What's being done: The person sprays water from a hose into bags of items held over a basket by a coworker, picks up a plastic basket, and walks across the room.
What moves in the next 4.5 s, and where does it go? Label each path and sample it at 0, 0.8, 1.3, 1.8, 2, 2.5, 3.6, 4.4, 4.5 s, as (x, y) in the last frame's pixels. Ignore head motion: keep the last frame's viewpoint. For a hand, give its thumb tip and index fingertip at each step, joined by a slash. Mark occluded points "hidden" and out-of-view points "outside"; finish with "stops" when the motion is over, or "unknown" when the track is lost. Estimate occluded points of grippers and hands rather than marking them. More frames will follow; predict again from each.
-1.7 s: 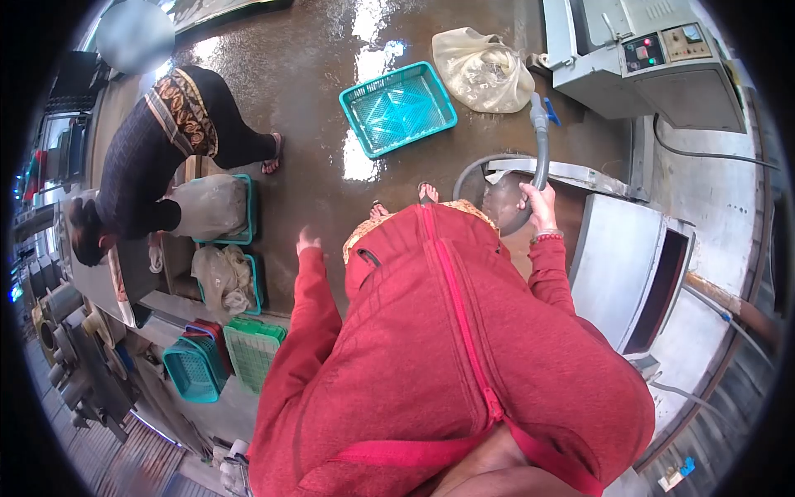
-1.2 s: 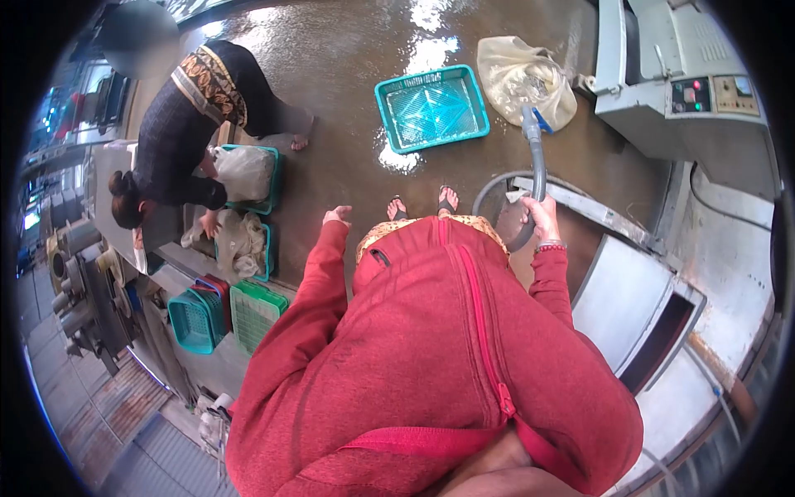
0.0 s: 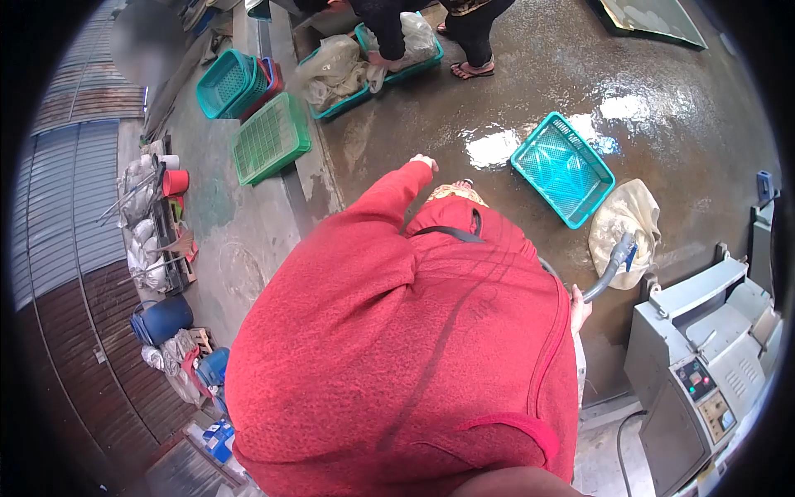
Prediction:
gray hose with blue valve: (604, 281) (602, 286) (592, 293) (594, 285) (595, 288) (614, 302) (563, 255) (566, 264) (570, 269)
left hand: (427, 182)/(434, 173) (438, 174)/(447, 169) (461, 173)/(461, 171) (440, 185)/(442, 183) (439, 188)/(440, 186) (445, 178)/(451, 178) (597, 225)/(593, 214) (593, 225)/(595, 219) (596, 233)/(597, 226)
right hand: (577, 287)/(580, 295) (573, 295)/(576, 298) (565, 299)/(567, 300) (565, 297)/(568, 300) (566, 298)/(570, 301) (590, 302)/(591, 308) (548, 279)/(559, 276) (568, 284)/(589, 282) (576, 292)/(592, 287)

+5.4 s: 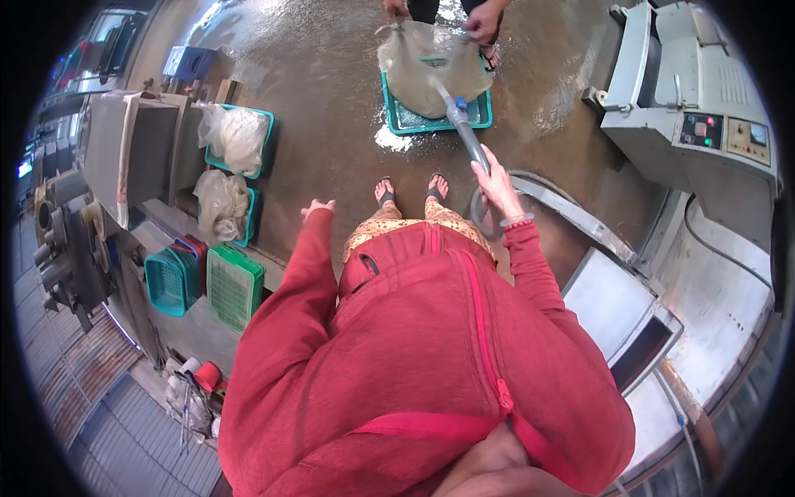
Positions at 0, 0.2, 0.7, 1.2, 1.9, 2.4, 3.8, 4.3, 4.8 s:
gray hose with blue valve: (473, 145) (467, 141) (464, 141) (459, 141) (458, 136) (461, 141) (473, 144) (432, 148) (432, 152)
left hand: (332, 202)/(319, 203) (324, 225)/(315, 219) (323, 226)/(322, 226) (317, 213)/(316, 214) (302, 218)/(292, 209) (317, 221)/(317, 213) (451, 89)/(446, 100) (461, 102)/(446, 90) (468, 93)/(452, 84)
right hand: (476, 166)/(485, 149) (463, 159)/(472, 142) (453, 162)/(464, 145) (448, 164)/(459, 145) (448, 160)/(460, 144) (450, 165)/(464, 148) (480, 162)/(488, 167) (457, 163)/(470, 164) (450, 168)/(469, 156)

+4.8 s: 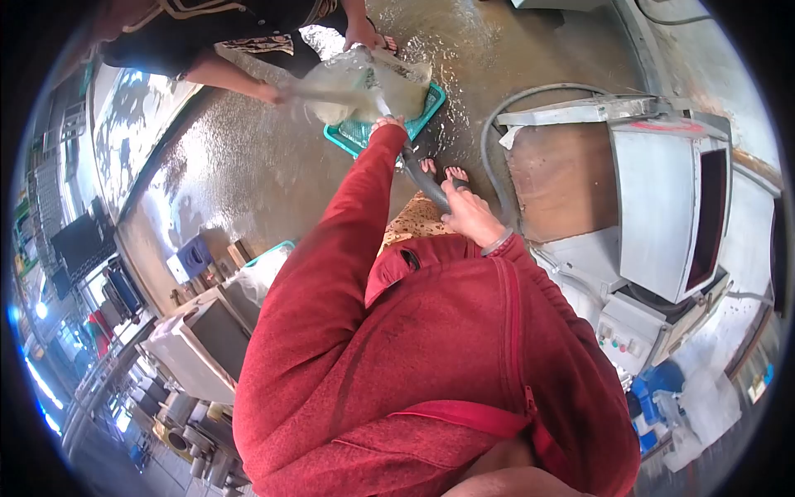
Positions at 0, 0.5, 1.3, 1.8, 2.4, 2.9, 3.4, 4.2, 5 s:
gray hose with blue valve: (425, 183) (496, 156) (629, 104) (581, 141) (494, 92) stops
teal perforated plastic basket: (383, 119) (383, 119) (383, 119) (383, 119) (383, 119) (377, 127) (327, 123) (380, 339) (457, 408)
left hand: (401, 116)/(384, 120) (459, 110)/(445, 98) (395, 111)/(391, 110) (379, 95)/(380, 95) (421, 157)/(413, 164) (436, 275)/(438, 280) (380, 220)/(384, 220) (393, 353)/(395, 347) (442, 431)/(444, 431)
right hand: (448, 214)/(452, 191) (546, 226)/(548, 196) (696, 64)/(694, 63) (645, 93)/(646, 95) (442, 45)/(443, 46) (420, 98)/(418, 92) (289, 105)/(289, 102) (389, 362)/(380, 370) (332, 279)/(332, 274)

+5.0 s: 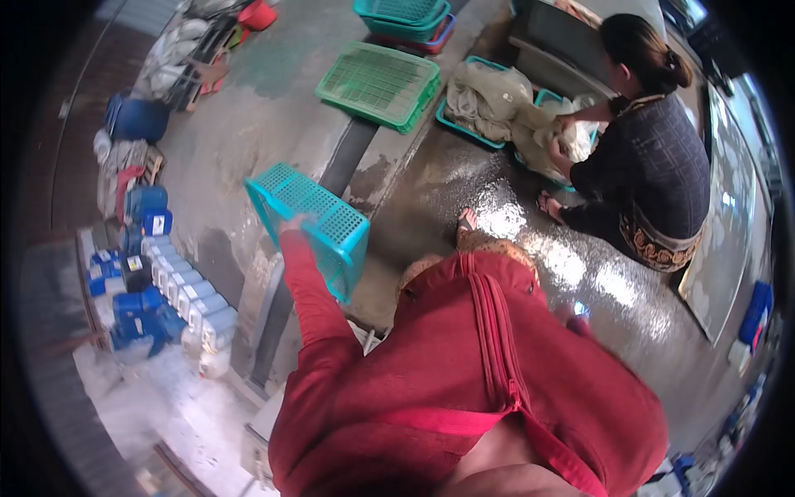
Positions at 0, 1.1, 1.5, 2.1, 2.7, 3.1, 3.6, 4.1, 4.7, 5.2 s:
teal perforated plastic basket: (311, 230) (374, 65) (390, 73) (390, 73) (390, 73) (390, 73) hidden hidden hidden hidden
left hand: (303, 213)/(296, 208) (422, 96)/(420, 89) (492, 131)/(487, 131) (537, 209)/(522, 198) (708, 336)/(705, 330) (718, 356)/(718, 351) (742, 283)/(740, 275) (750, 315)/(749, 312) (741, 352)/(740, 349) (745, 386)/(744, 385)
right hand: (562, 295)/(561, 293) (538, 235)/(538, 238) (481, 339)/(484, 338) (529, 373)/(529, 372) (555, 410)/(552, 408) (639, 415)/(636, 413) (727, 340)/(728, 336) (681, 393)/(681, 391) (712, 399)/(712, 396) (702, 417)/(701, 416)

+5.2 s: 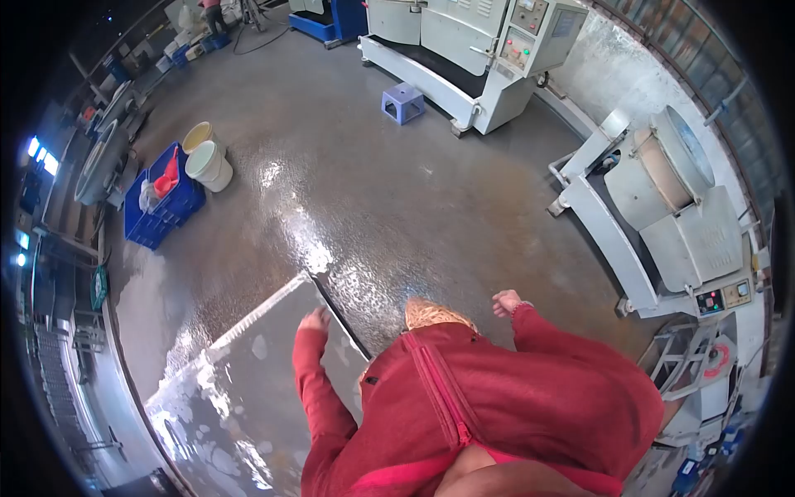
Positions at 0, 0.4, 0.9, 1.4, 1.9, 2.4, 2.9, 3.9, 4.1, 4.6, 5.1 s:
left hand: (328, 316)/(323, 308) (266, 235)/(268, 234) (225, 262)/(225, 267) (161, 234)/(163, 237) (180, 297)/(181, 298) (158, 314)/(162, 319) (102, 330)/(103, 330) (109, 398)/(112, 399) (114, 404)/(115, 404) (102, 402)/(102, 402) (116, 440)/(119, 441)
right hand: (499, 301)/(494, 300) (431, 204)/(434, 205) (271, 123)/(279, 122) (233, 175)/(237, 175) (153, 187)/(154, 190) (132, 237)/(134, 239) (106, 270)/(108, 272) (94, 354)/(96, 354) (96, 370)/(98, 370) (94, 400)/(96, 400) (107, 430)/(109, 431)

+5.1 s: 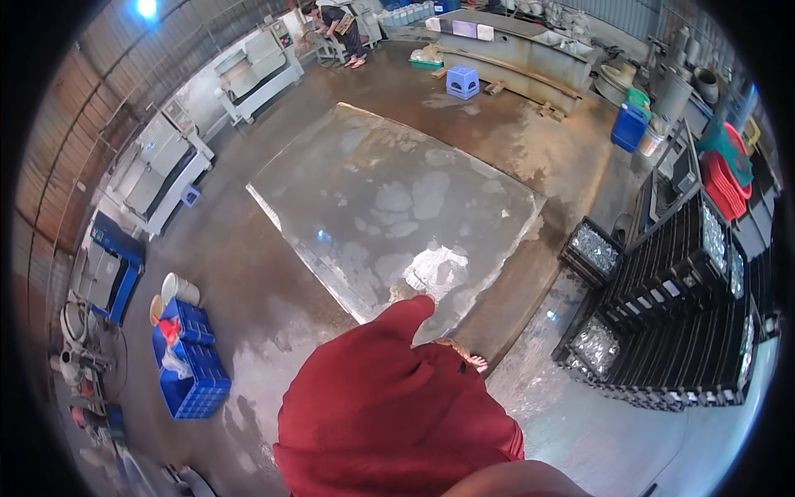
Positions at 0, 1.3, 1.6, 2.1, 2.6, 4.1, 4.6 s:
left hand: (429, 304)/(428, 300) (498, 349)/(492, 345) (594, 346)/(593, 342) (638, 449)/(638, 449) (705, 446)/(706, 445) unknown
right hand: (505, 428)/(504, 424) (608, 455)/(606, 451) outside outside outside unknown

